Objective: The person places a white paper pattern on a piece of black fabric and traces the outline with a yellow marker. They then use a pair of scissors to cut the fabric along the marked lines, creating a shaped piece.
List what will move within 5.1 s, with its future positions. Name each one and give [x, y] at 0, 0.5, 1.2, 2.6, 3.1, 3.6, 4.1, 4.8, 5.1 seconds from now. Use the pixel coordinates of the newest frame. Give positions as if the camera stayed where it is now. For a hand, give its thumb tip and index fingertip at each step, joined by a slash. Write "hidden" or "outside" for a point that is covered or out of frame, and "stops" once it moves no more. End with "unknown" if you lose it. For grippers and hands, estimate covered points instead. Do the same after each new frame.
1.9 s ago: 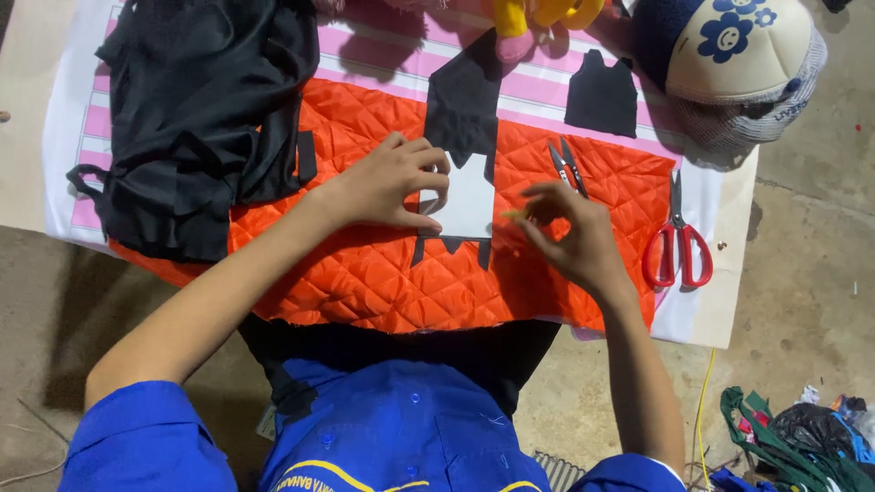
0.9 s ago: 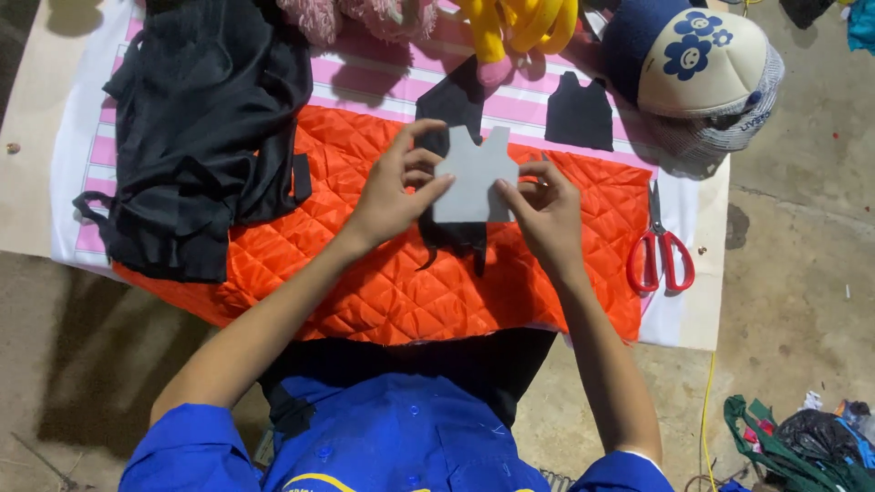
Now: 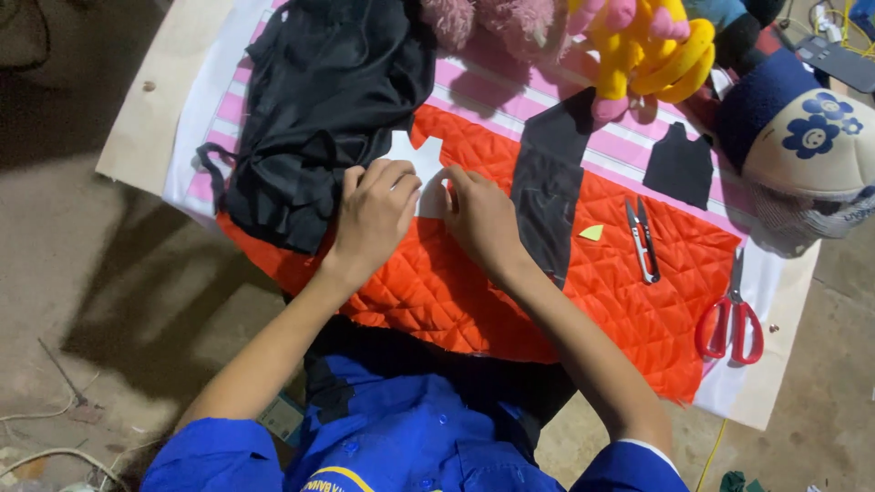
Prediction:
black fabric strip: [548, 191] [572, 180] [629, 218] [586, 208] [589, 210] [592, 207] [588, 195] [588, 191] [588, 186]
small thread snips: [643, 241] [643, 241] [639, 225] [599, 223] [606, 222] [606, 221] [602, 224] [606, 233] [607, 236]
left hand: [419, 193]/[418, 189] [498, 201]/[491, 194] [563, 231]/[581, 188] [513, 213]/[519, 186] [520, 209]/[532, 185] [536, 213]/[538, 175] [535, 225]/[542, 188] [531, 223]/[533, 206] [542, 235]/[542, 188]
right hand: [446, 194]/[443, 183] [515, 210]/[515, 197] [608, 236]/[636, 219] [559, 207]/[555, 207] [557, 209]/[563, 217] [560, 209]/[560, 198] [563, 214]/[556, 194] [576, 232]/[560, 224] [578, 231]/[555, 227]

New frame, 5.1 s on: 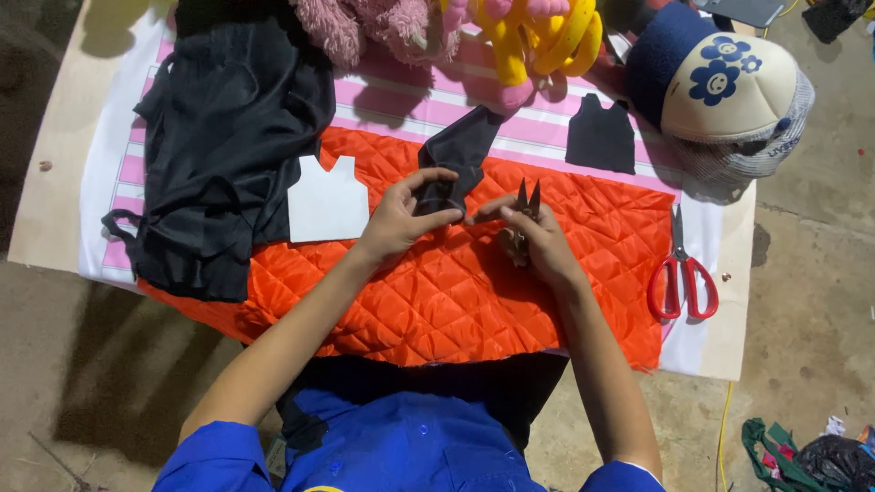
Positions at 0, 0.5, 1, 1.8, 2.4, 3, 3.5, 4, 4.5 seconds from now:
small thread snips: [525, 208] [510, 223] [493, 226] [478, 222] [476, 222] stops
right hand: [507, 210]/[488, 211] [509, 201]/[493, 221] [496, 215]/[498, 247] [489, 226]/[469, 231] [487, 225]/[468, 224] [488, 224]/[468, 222] [485, 226]/[468, 228] [483, 222]/[464, 225] [484, 221]/[465, 217]

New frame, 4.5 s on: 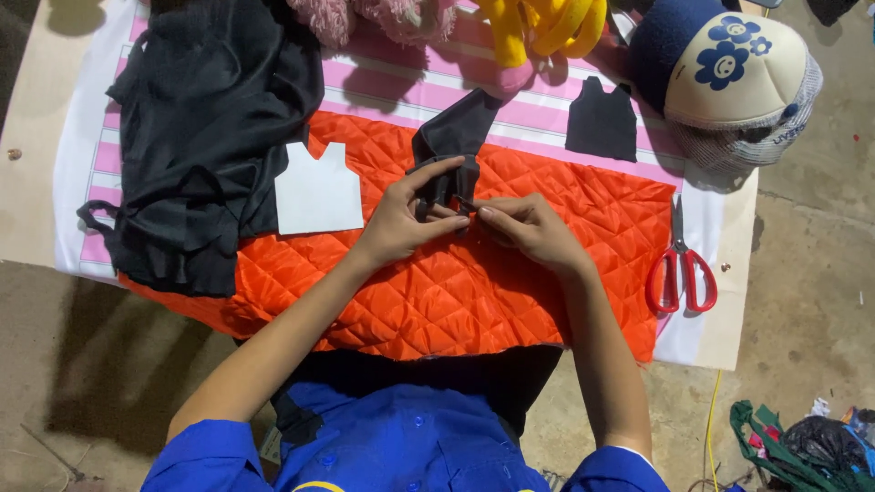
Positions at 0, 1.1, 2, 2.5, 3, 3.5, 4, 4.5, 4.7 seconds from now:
small thread snips: [473, 208] [491, 202] [478, 216] [479, 219] [480, 219] [480, 218] stops
left hand: [466, 222]/[462, 158] [434, 181]/[446, 159] [459, 226]/[466, 179] [458, 230]/[470, 181] [457, 232]/[470, 180] [460, 232]/[471, 177] [462, 230]/[474, 173] stops
right hand: [485, 212]/[465, 208] [493, 208]/[476, 201] [486, 216]/[480, 241] [487, 223]/[470, 234] [487, 223]/[482, 246] [489, 223]/[477, 239] [492, 220]/[473, 226] stops

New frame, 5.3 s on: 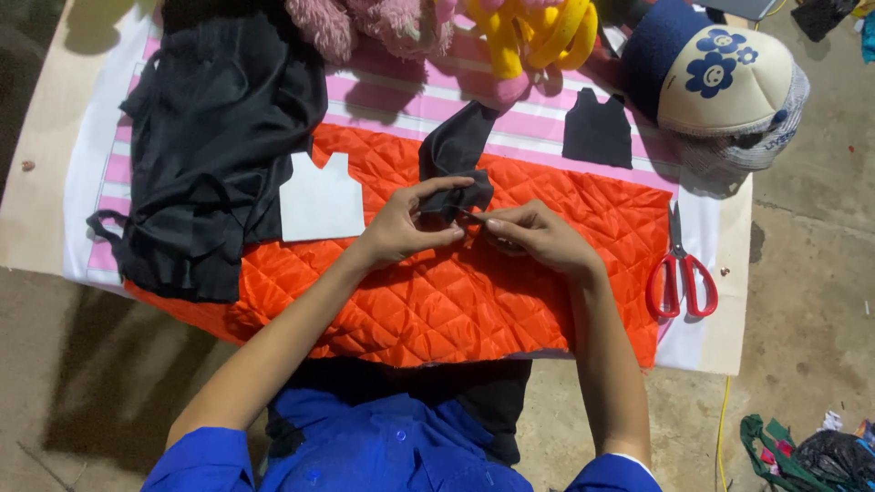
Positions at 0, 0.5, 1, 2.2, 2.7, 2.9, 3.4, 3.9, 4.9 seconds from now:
small thread snips: [479, 219] [474, 222] [473, 225] [471, 232] stops
left hand: [463, 233]/[472, 176] [456, 225]/[470, 183] [456, 229]/[473, 187] [451, 240]/[472, 198] [447, 240]/[471, 196] stops
right hand: [493, 224]/[470, 225] [490, 229]/[469, 226] [487, 232]/[467, 232] [479, 237]/[464, 248] [483, 237]/[463, 233] [481, 238]/[460, 235] [479, 240]/[461, 248] [479, 237]/[458, 241] [477, 237]/[468, 257]

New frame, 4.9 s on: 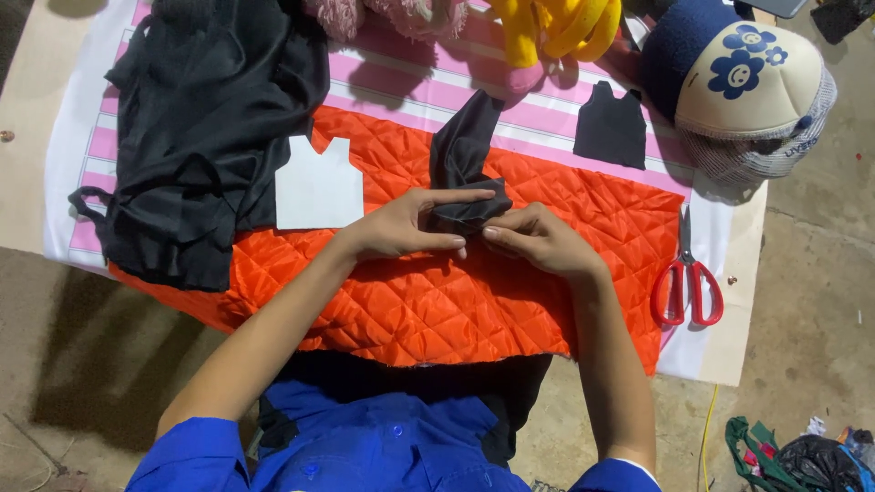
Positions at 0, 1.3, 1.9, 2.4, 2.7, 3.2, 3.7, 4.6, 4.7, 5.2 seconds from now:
black fabric strip: [465, 167] [461, 147] [462, 149] [458, 151] [459, 151] [456, 162] [467, 161] [502, 143] stops
small thread snips: [481, 230] [506, 200] [503, 200] [507, 205] [499, 204] [506, 204] [525, 194] [560, 133] stops
left hand: [460, 244]/[491, 190] [454, 197]/[462, 162] [464, 206]/[472, 167] [455, 200]/[469, 178] [453, 201]/[469, 173] [464, 225]/[476, 183] [471, 210]/[487, 170] [505, 137]/[512, 106] [502, 132]/[511, 108] [502, 135]/[518, 120]
right hand: [489, 235]/[478, 254] [509, 203]/[487, 184] [492, 215]/[485, 204] [489, 213]/[505, 230] [499, 208]/[502, 229] [487, 215]/[501, 228] [491, 200]/[513, 225] [528, 140]/[534, 162] [523, 139]/[529, 161] [532, 136]/[532, 161]

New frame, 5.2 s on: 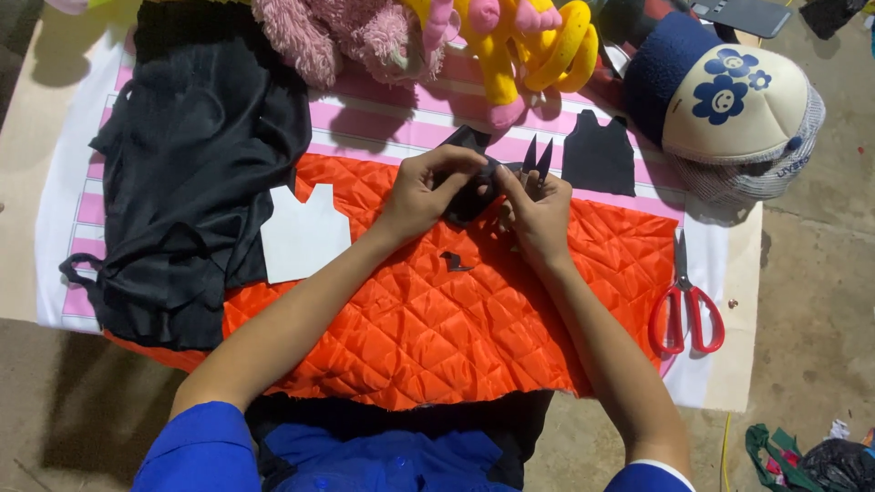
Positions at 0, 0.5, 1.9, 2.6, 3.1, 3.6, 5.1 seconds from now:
small thread snips: [535, 167] [523, 166] [507, 207] [498, 196] stops
left hand: [471, 172]/[485, 157] [482, 175]/[476, 143] [481, 187]/[479, 145] [482, 198]/[487, 151] [482, 197]/[485, 145] [484, 200]/[489, 148] [480, 204]/[490, 147]
right hand: [503, 169]/[506, 193] [492, 175]/[492, 178] [506, 180]/[507, 222] [498, 190]/[497, 222] [498, 189]/[481, 198] [499, 190]/[485, 196] [502, 192]/[490, 209]

